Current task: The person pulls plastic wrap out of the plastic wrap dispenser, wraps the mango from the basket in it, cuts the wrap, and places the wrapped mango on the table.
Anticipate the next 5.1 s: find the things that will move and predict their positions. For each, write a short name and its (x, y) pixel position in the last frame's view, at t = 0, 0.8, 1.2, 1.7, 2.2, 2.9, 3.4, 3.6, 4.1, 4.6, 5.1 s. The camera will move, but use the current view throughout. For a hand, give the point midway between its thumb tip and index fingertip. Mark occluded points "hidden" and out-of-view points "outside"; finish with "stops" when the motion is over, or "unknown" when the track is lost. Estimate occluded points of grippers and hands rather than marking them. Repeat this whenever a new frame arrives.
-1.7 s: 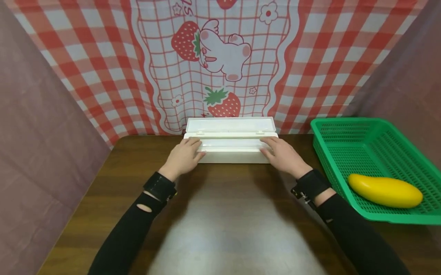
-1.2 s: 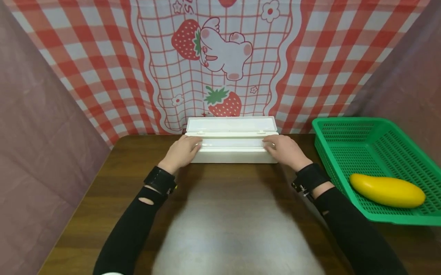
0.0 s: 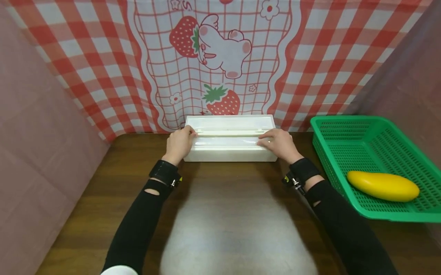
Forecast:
clear plastic wrap sheet: (227, 140) (226, 140) (227, 138) (229, 139) (228, 138) (228, 135) (229, 132) (228, 130) (229, 127) (229, 123) (230, 120)
left hand: (200, 134) (200, 132) (200, 133) (201, 136) (199, 134) (196, 127) (194, 120) (192, 118) (189, 111) (187, 105) (184, 100)
right hand: (262, 141) (259, 143) (262, 138) (264, 141) (266, 135) (269, 127) (273, 120) (274, 117) (278, 110) (284, 102) (289, 95)

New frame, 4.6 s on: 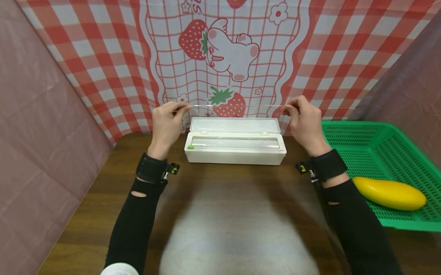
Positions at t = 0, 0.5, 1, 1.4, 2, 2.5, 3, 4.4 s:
clear plastic wrap sheet: (236, 125) (236, 122) (237, 120) (238, 119) (240, 132) (238, 158) (237, 183) (237, 188)
left hand: (194, 106) (192, 101) (190, 97) (189, 96) (191, 128) (190, 164) (194, 204) (200, 217)
right hand: (291, 105) (296, 99) (301, 94) (306, 93) (307, 118) (299, 156) (286, 196) (284, 221)

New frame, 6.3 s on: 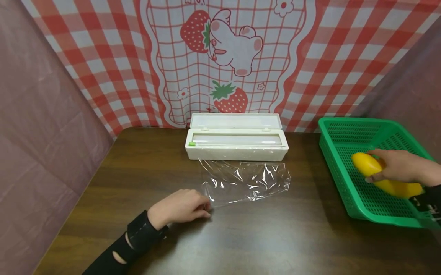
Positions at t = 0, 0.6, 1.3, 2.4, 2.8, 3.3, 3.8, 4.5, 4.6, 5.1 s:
yellow mango: (387, 175) (336, 158) (275, 173) (233, 184) stops
left hand: (212, 213) (217, 211) (203, 219) (203, 212) (207, 194) (222, 168) (229, 169) (228, 167) (229, 166) (233, 168)
right hand: (370, 167) (324, 155) (266, 172) (229, 185) (229, 185) (232, 186) stops

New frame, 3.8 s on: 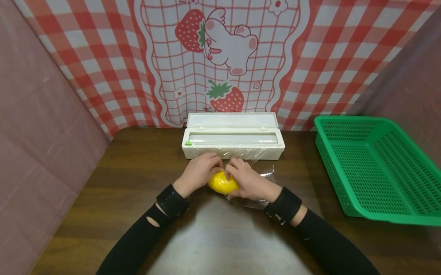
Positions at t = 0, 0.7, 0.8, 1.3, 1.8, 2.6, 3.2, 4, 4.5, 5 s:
left hand: (225, 168) (224, 166) (226, 165) (230, 167) (233, 181) stops
right hand: (231, 188) (228, 188) (228, 188) (228, 187) (233, 185) (279, 211) (282, 209) (284, 196) (263, 170) (254, 175)

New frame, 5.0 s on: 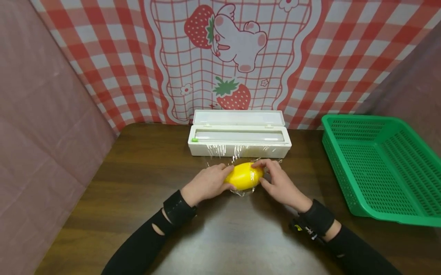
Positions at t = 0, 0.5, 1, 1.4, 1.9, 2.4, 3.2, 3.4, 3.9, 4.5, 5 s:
yellow mango: (240, 176) (240, 174) (240, 168) (238, 165) (238, 161) stops
clear plastic wrap sheet: (241, 168) (240, 166) (240, 164) (239, 161) (239, 158) (239, 158) (237, 158) stops
left hand: (239, 177) (241, 175) (237, 167) (235, 163) (230, 162) (229, 164) (225, 162) stops
right hand: (260, 173) (252, 172) (253, 163) (252, 165) (250, 159) (253, 157) (252, 154) (253, 156) (255, 158) stops

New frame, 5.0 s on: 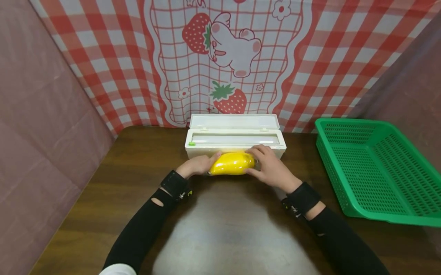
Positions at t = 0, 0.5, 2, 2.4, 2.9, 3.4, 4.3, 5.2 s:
left hand: (220, 162) (216, 154) (225, 158) (222, 159) (222, 158) (222, 157) (230, 169) (226, 164)

